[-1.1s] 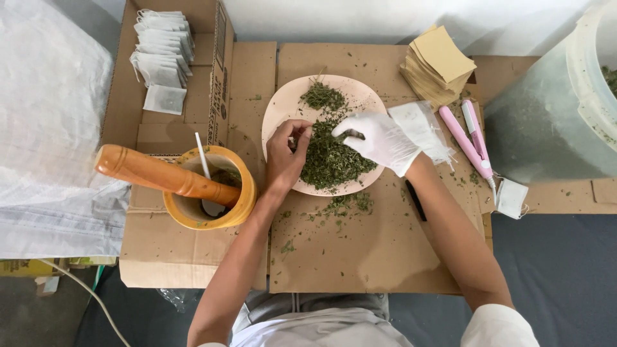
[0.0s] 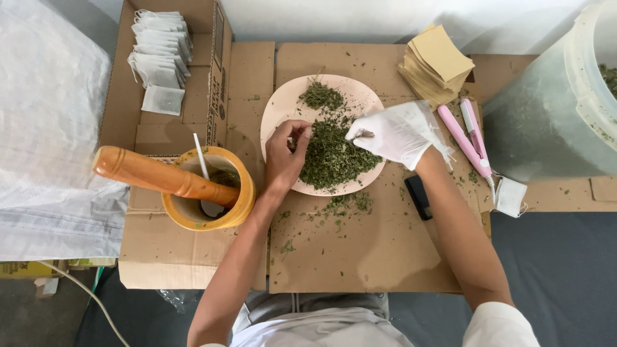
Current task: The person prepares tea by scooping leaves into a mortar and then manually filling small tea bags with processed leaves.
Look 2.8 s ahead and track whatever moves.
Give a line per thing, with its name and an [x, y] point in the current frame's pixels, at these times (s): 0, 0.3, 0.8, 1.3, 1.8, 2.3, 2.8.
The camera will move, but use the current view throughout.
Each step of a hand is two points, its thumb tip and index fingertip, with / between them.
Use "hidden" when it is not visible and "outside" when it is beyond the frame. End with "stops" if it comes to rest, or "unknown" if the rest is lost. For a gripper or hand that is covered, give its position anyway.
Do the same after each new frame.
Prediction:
small dried tea stem: hidden hidden [331, 138] [328, 137] [330, 96] [314, 77] hidden
left hand: [306, 128]/[310, 125] [315, 134]/[319, 130] [330, 148]/[329, 148] [325, 142]/[324, 144] [316, 135]/[315, 136] [318, 136]/[314, 139] [329, 155]/[323, 137]
right hand: [357, 144]/[350, 141] [352, 134]/[348, 127] [337, 136]/[329, 130] [333, 138]/[332, 130] [334, 103]/[331, 97] [329, 78]/[316, 77] [338, 150]/[334, 135]

